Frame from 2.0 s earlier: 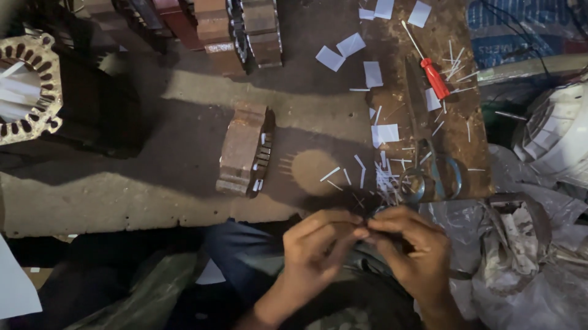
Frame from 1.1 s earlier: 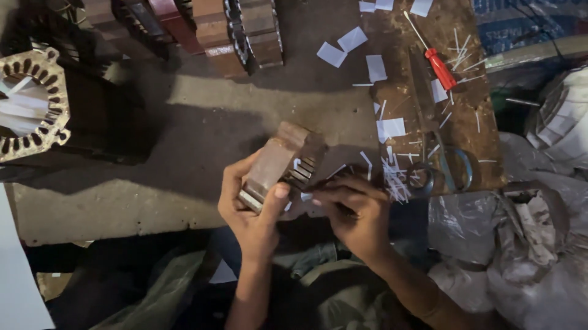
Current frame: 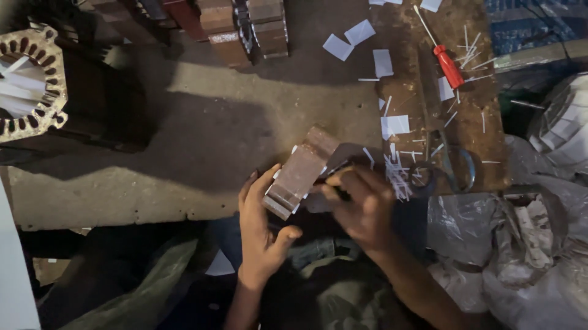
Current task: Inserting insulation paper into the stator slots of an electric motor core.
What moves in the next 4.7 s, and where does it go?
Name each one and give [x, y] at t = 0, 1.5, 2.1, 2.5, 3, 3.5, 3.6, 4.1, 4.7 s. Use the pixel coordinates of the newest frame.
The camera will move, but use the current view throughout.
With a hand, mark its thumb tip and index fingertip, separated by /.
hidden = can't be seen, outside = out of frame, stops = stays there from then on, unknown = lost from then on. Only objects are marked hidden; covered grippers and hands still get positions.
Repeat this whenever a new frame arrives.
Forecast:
large blue-handled scissors: [437, 136] [437, 136] [437, 136] [436, 170] [436, 213] [441, 228] [430, 243] [420, 251] hidden
white insulation paper piece: [382, 62] [382, 62] [382, 62] [382, 62] [409, 89] [437, 117] [441, 144] [436, 182] [434, 162]
left hand: [300, 232]/[273, 171] [299, 207]/[270, 176] [307, 195]/[263, 182] [384, 165]/[398, 131] [392, 85]/[395, 67] [415, 114]/[413, 106] [417, 134]/[420, 129] [422, 180]/[430, 168] [423, 164]/[414, 148]
right hand: [323, 187]/[332, 184] [316, 189]/[324, 192] [408, 192]/[414, 183] [431, 206]/[444, 182] [425, 247]/[423, 234] [421, 269]/[414, 238] [432, 294]/[411, 245] [406, 301]/[413, 246] unknown

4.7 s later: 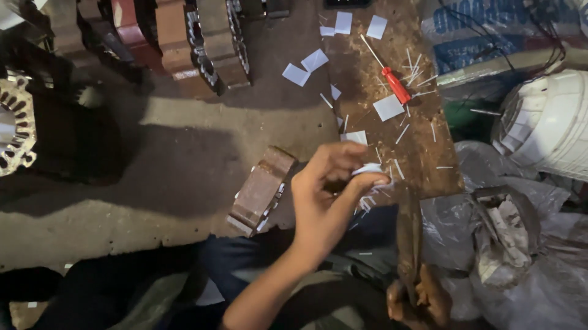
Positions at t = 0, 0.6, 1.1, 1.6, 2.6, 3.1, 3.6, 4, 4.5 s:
large blue-handled scissors: hidden hidden [440, 224] [401, 151] stops
white insulation paper piece: [369, 171] [366, 190] [356, 181] [349, 222] [277, 188] [279, 197] [284, 183] stops
left hand: [374, 174]/[365, 161] [377, 195]/[385, 185] [361, 193]/[369, 176] [344, 244]/[345, 234] [198, 188]/[203, 183] [255, 177]/[258, 173] [256, 178]/[261, 172] [256, 177]/[261, 167] [261, 173]/[264, 166]

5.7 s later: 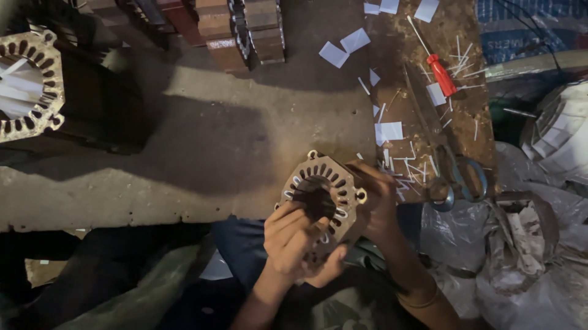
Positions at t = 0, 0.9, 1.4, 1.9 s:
small brown stator core: [319, 202] [300, 174] [302, 177] [295, 176]
left hand: [343, 244]/[325, 224] [268, 174]/[269, 193] [268, 175]/[264, 196] [264, 151]/[268, 169]
right hand: [343, 201]/[346, 170] [335, 184]/[332, 167] [333, 185]/[333, 169] [321, 182]/[326, 174]

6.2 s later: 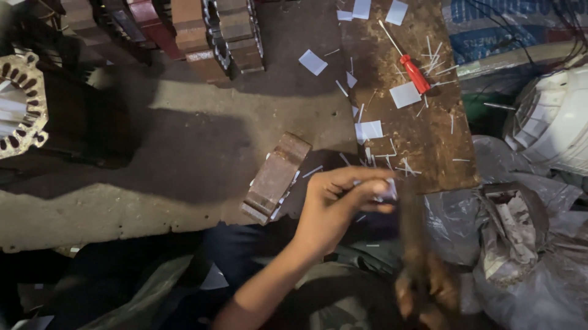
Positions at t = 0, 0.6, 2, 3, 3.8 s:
large blue-handled scissors: [414, 252] [412, 147] stops
white insulation paper piece: [384, 190] [365, 221] [294, 190] [295, 191] hidden
left hand: [380, 188]/[391, 177] [349, 239]/[362, 229] [222, 174]/[236, 171] [264, 179]/[269, 168] [230, 240]/[237, 237]
right hand: [406, 317]/[436, 287] [384, 226]/[380, 217] [301, 193]/[300, 189] [307, 187]/[312, 183] [421, 171]/[425, 168]

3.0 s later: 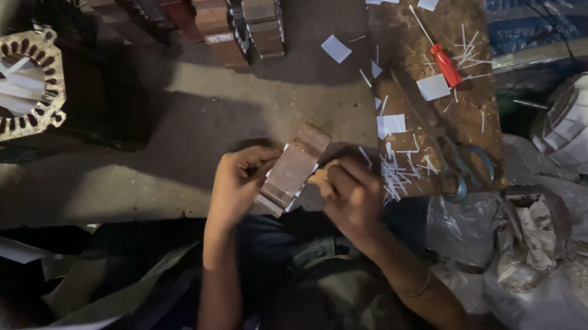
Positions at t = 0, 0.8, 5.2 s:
white insulation paper piece: [391, 125] [391, 125] [403, 192]
left hand: [277, 166]/[282, 155] [240, 225]/[248, 223] [394, 197]/[405, 187]
right hand: [320, 176]/[326, 173] [442, 166]/[447, 163] unknown

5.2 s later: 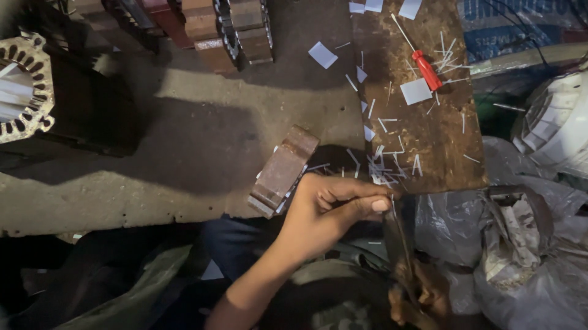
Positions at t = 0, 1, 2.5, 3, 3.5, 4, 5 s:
white insulation paper piece: [390, 198] [360, 236] [312, 171] [310, 169] hidden hidden hidden
white insulation paper piece: [374, 5] [374, 5] [374, 5] [374, 5] [374, 5] [374, 5] [386, 21]
left hand: [381, 203]/[392, 193] [348, 245]/[352, 233] [277, 151]/[283, 143] [274, 153]/[281, 145] [274, 155]/[282, 144] [272, 153]/[276, 142] [320, 238]/[319, 230]

